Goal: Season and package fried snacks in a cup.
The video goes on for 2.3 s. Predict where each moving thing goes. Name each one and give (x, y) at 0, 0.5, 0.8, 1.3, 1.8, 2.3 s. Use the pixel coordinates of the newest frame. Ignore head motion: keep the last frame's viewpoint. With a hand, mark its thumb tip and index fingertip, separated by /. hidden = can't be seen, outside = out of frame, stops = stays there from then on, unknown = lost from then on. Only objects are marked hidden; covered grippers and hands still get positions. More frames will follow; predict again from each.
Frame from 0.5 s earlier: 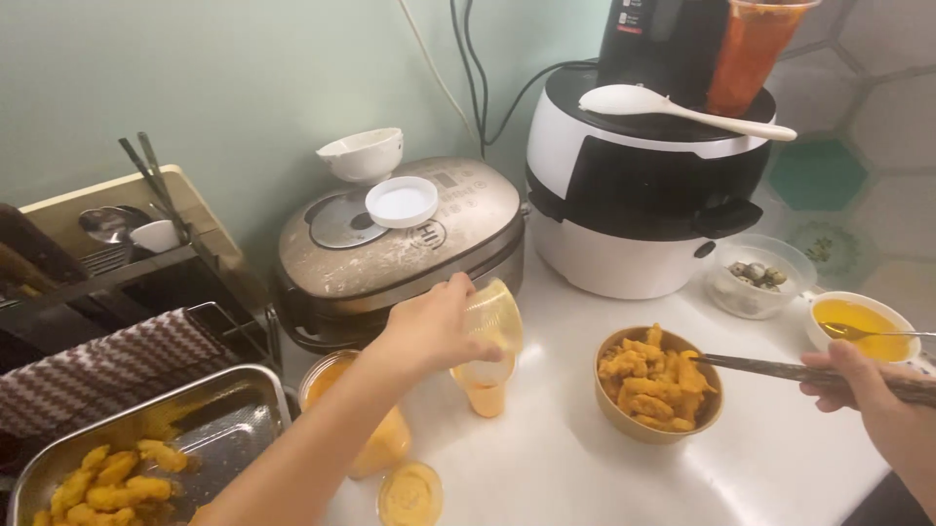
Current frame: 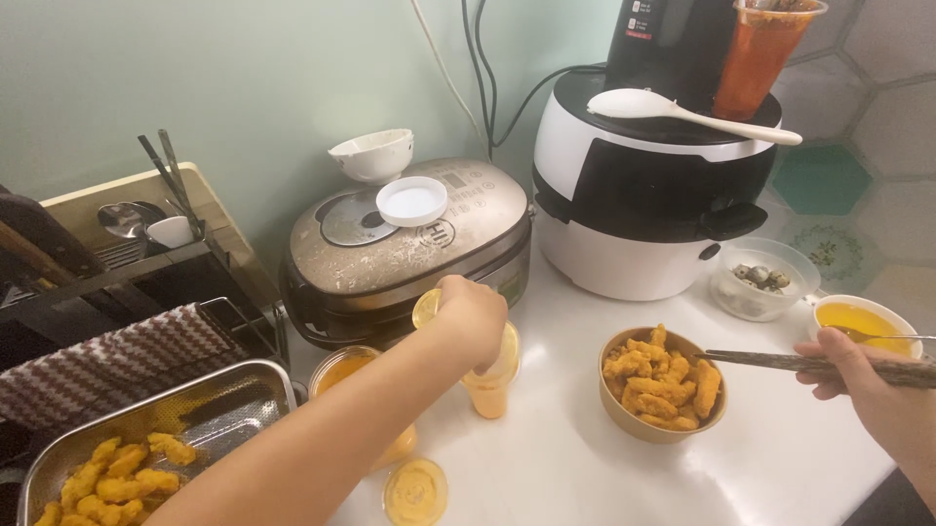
clear ribbed plastic cup: (446, 314) (523, 310) (599, 412) (641, 428) outside outside
pair of dark chopsticks: (819, 365) (887, 353) (841, 309) (787, 423) outside outside
brown paper bowl of fried snacks: (663, 384) (663, 384) (663, 384) (718, 447) outside outside
left hand: (470, 372)/(473, 326) (534, 352)/(506, 276) (601, 375)/(608, 370) (646, 392)/(650, 399) outside outside
right hand: (825, 336)/(807, 349) (924, 317)/(872, 342) (812, 288)/(794, 281) (779, 429)/(766, 424) outside outside

